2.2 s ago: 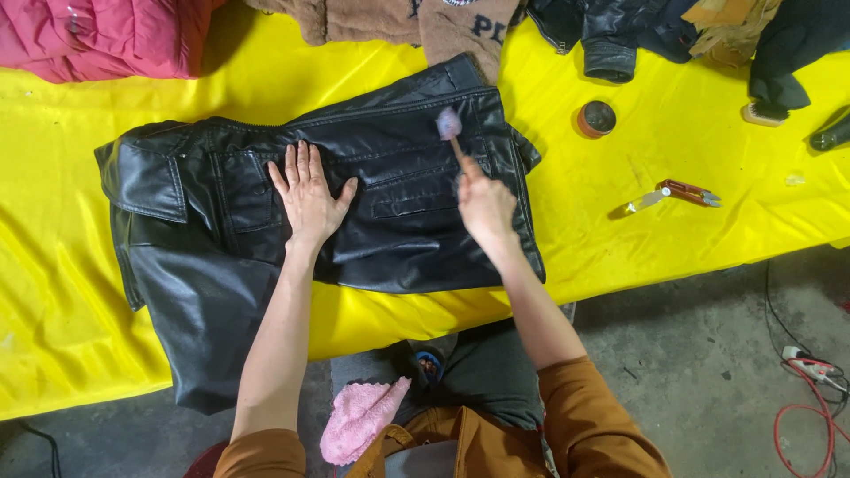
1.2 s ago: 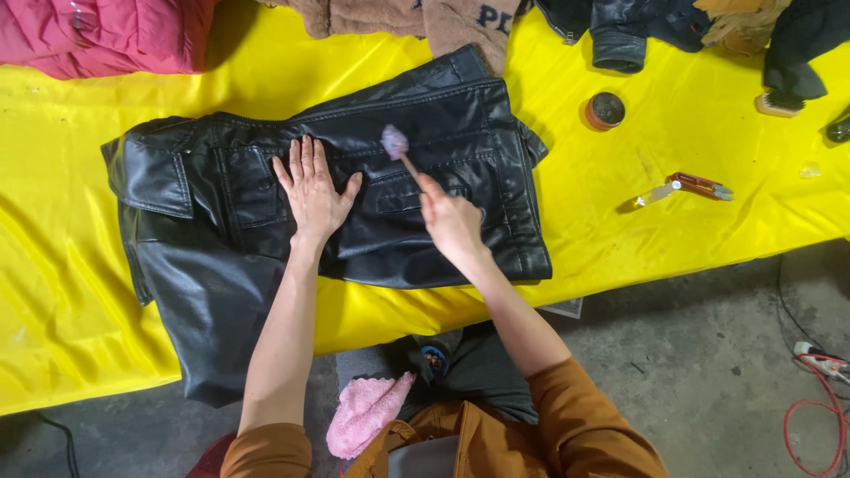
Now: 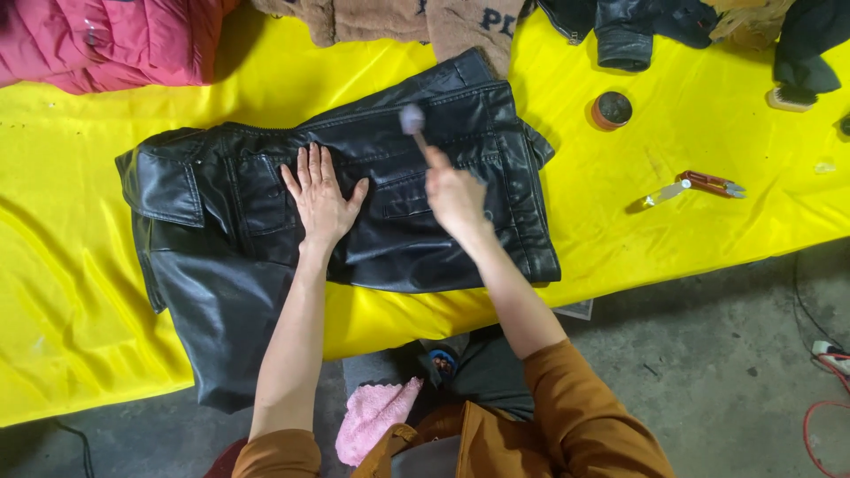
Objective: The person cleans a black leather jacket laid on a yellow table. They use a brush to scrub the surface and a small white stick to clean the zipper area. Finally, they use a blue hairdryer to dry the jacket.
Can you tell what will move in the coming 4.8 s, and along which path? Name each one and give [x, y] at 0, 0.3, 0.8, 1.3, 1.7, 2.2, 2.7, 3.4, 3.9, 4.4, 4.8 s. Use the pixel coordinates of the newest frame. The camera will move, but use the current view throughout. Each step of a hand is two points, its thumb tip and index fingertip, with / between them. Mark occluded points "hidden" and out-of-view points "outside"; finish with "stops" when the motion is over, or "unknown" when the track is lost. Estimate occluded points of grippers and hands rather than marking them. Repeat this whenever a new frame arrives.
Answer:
wooden-handled brush with fluffy tip: [422, 143] [514, 135] [735, 112] [466, 146] [406, 148] [425, 132] [485, 133] [486, 148] [394, 152] [437, 136] [441, 147]
right hand: [433, 173]/[429, 151] [516, 166]/[514, 152] [663, 170]/[693, 136] [473, 181]/[473, 161] [421, 174]/[414, 155] [429, 163]/[426, 139] [494, 162]/[488, 140] [500, 177]/[492, 155] [412, 178]/[399, 155] [444, 169]/[438, 141] [457, 175]/[441, 153]

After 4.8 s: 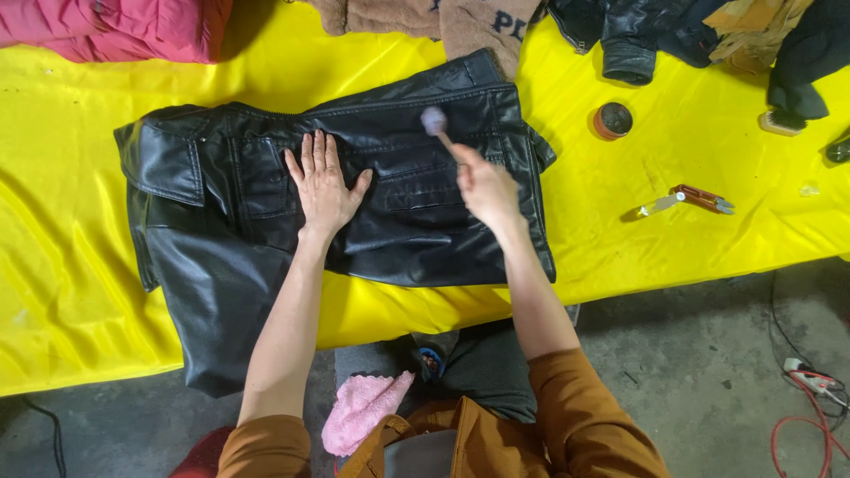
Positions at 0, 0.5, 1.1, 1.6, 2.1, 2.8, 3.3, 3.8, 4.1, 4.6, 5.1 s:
wooden-handled brush with fluffy tip: [448, 143] [443, 155] [522, 130] [613, 142] [612, 148] [615, 147] [615, 146] [614, 147] [614, 148] [619, 144] [621, 145]
left hand: [373, 173]/[331, 137] [372, 174]/[331, 137] [371, 174]/[332, 137] [369, 172]/[331, 136] [371, 180]/[347, 133] outside outside unknown
right hand: [462, 173]/[447, 150] [461, 185]/[448, 167] [528, 173]/[528, 153] [615, 165]/[616, 158] [599, 172]/[616, 157] [595, 173]/[607, 161] [596, 174]/[603, 161] [599, 175]/[603, 164] [600, 179]/[603, 165] [604, 177]/[608, 159] [523, 145]/[531, 137]

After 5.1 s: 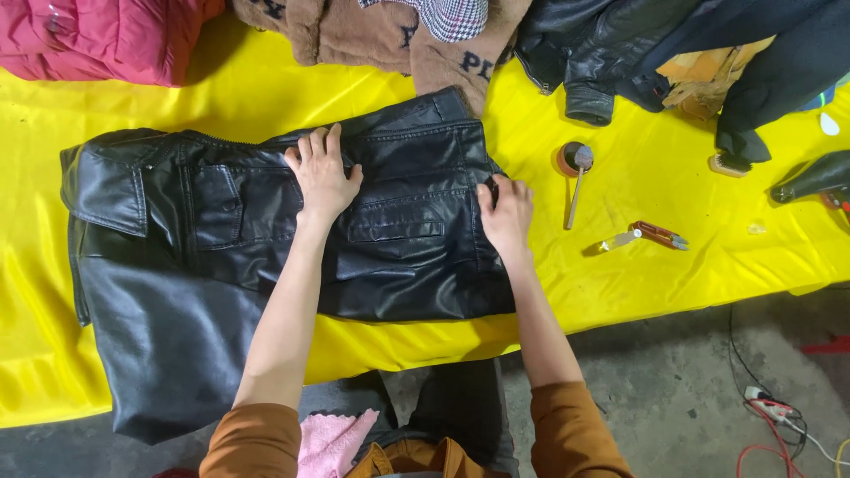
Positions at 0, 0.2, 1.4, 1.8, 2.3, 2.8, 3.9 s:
left hand: [356, 170]/[338, 132] [346, 161]/[333, 137] [318, 184]/[315, 183] [317, 183]/[317, 187] [316, 193]/[305, 181] [317, 190]/[301, 180] [317, 183]/[300, 179]
right hand: [487, 184]/[495, 176] [481, 185]/[492, 177] [347, 213]/[351, 173] [339, 225]/[340, 191] [390, 193]/[414, 154] [427, 186]/[445, 154] [601, 245]/[618, 225]

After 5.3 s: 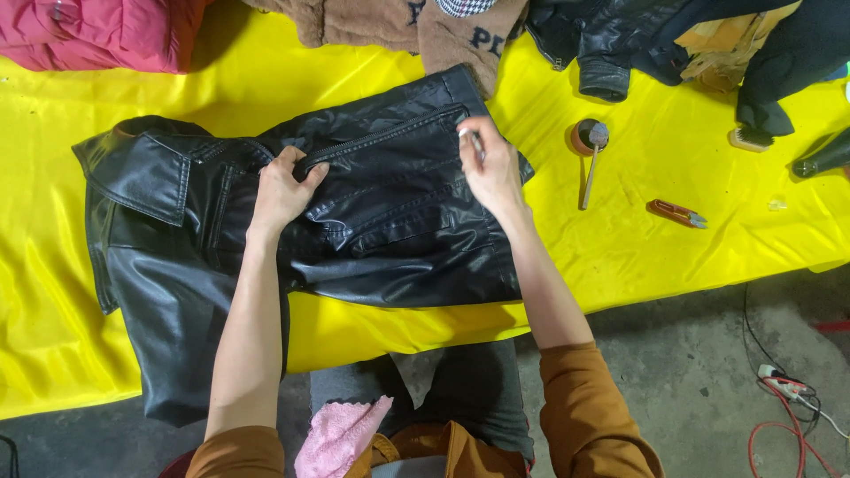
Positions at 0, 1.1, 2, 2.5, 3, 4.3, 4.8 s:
small white stick: [474, 139] [411, 163] [459, 116] [376, 165] [426, 154] [393, 174] [429, 142]
left hand: [323, 164]/[308, 163] [346, 196]/[322, 137] [332, 175]/[320, 143] [321, 177]/[321, 144] [318, 166]/[323, 154] stops
right hand: [464, 141]/[455, 132] [410, 163]/[401, 154] [447, 115]/[443, 113] [366, 170]/[355, 160] [414, 152]/[408, 146] [382, 169]/[377, 163] [424, 131]/[420, 125]

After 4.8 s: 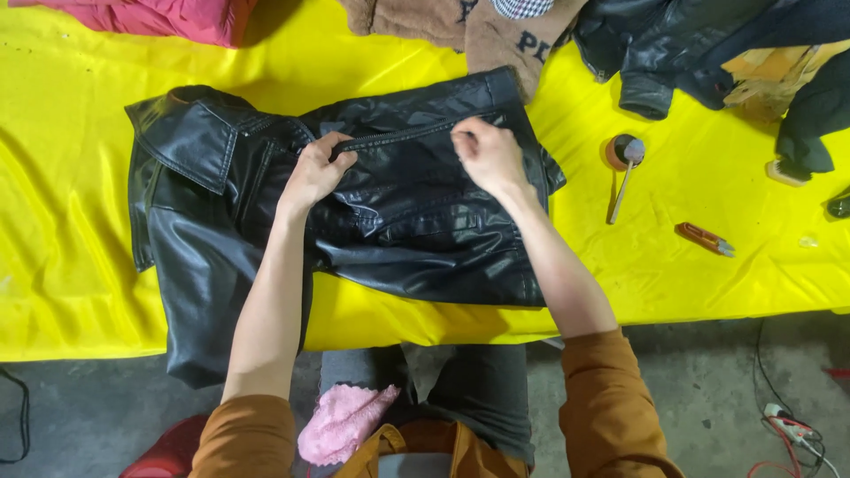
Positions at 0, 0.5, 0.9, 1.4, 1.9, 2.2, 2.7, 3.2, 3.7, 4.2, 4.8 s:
small white stick: [469, 141] [420, 157] [520, 122] [456, 115] [387, 167] [485, 132] [505, 98] [424, 123] [457, 141] [452, 128] [519, 116]
right hand: [464, 129]/[460, 123] [411, 145]/[406, 138] [502, 121]/[502, 114] [435, 119]/[431, 113] [377, 170]/[371, 165] [469, 131]/[466, 128] [486, 95]/[487, 91] [408, 123]/[400, 117] [446, 137]/[439, 131] [442, 123]/[440, 117] [502, 113]/[501, 108]

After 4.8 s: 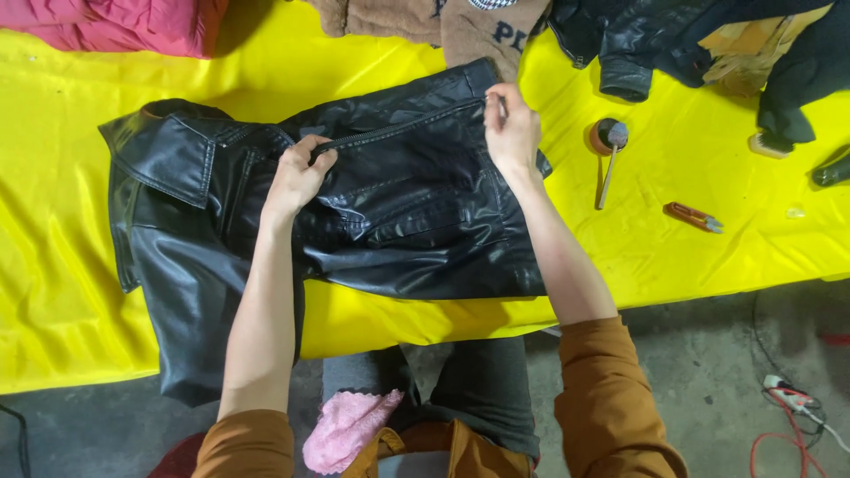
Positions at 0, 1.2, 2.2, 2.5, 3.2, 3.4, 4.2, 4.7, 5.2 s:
wooden-handled brush with fluffy tip: [611, 165] [611, 165] [611, 165] [611, 165] [611, 165] [611, 165] [612, 162] [559, 128] [463, 157]
small white stick: [501, 106] [440, 156] [683, 196] [664, 197] [658, 204] stops
right hand: [484, 104]/[483, 99] [432, 145]/[428, 143] [684, 181]/[696, 184] [660, 188]/[685, 184] [650, 182]/[699, 179] [651, 183]/[699, 179] [591, 188]/[601, 172] [569, 172]/[574, 145] [487, 176]/[474, 162]

